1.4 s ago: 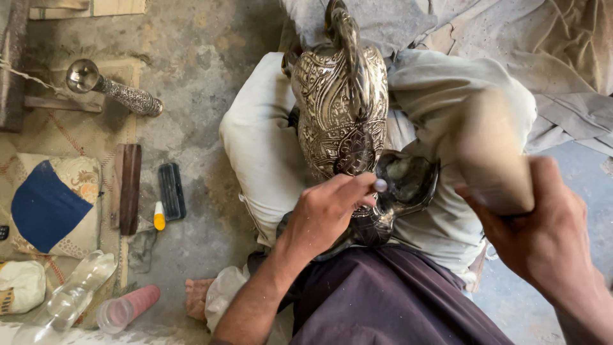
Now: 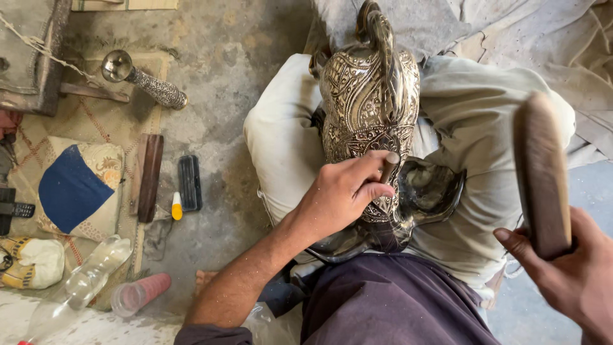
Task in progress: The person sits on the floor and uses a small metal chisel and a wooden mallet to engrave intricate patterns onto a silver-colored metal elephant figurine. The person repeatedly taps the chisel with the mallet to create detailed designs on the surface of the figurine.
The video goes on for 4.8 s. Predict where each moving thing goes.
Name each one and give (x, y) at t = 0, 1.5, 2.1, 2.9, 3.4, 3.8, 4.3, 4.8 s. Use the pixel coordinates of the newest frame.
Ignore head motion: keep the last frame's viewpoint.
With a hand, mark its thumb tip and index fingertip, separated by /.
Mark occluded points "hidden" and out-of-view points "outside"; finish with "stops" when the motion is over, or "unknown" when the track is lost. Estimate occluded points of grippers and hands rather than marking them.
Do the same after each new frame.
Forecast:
small metal chisel: (389, 167) (424, 195) (419, 211) (358, 173) (369, 188) (357, 192) (344, 197) (408, 164)
flat wooden mallet: (543, 177) (579, 217) (465, 214) (493, 203) (473, 160) (454, 186) (453, 222) (503, 175)
left hand: (394, 189)/(392, 158) (389, 192)/(421, 186) (386, 199)/(413, 195) (379, 184)/(363, 167) (388, 194)/(376, 178) (367, 199)/(359, 191) (370, 204)/(358, 188) (414, 176)/(413, 148)
right hand: (503, 235)/(534, 232) (497, 233)/(539, 223) (485, 238)/(511, 227) (458, 240)/(476, 233) (482, 233)/(513, 183) (492, 186)/(488, 139) (489, 221)/(483, 176) (494, 228)/(523, 191)

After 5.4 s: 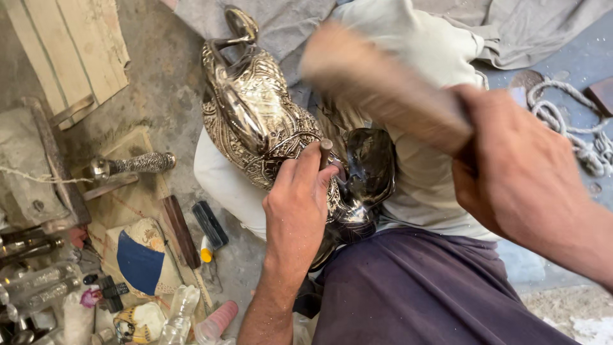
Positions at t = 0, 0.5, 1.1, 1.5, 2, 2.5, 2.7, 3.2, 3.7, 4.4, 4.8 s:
small metal chisel: (325, 153) (323, 160) (324, 153) (323, 153) (329, 152) (325, 158) (324, 164) (328, 158) (332, 164) stops
flat wooden mallet: (397, 94) (390, 140) (407, 92) (406, 91) (409, 118) (410, 132) (408, 136) (416, 110) (410, 137) (431, 121) (434, 117)
left hand: (332, 170)/(319, 144) (335, 171)/(317, 149) (338, 168)/(319, 151) (338, 169)/(319, 158) (337, 172)/(324, 152) (337, 172)/(322, 159) (337, 175)/(320, 164) (337, 177)/(321, 166) (338, 175)/(325, 162) (339, 181)/(324, 168) (338, 181)/(326, 166)
right hand: (469, 145)/(456, 100) (469, 154)/(458, 103) (495, 141)/(467, 87) (502, 126)/(459, 84) (485, 145)/(466, 97) (486, 148)/(457, 97) (483, 139)/(466, 87) (480, 141)/(460, 97) (488, 142)/(469, 99) (487, 154)/(473, 107) (487, 168)/(468, 122)

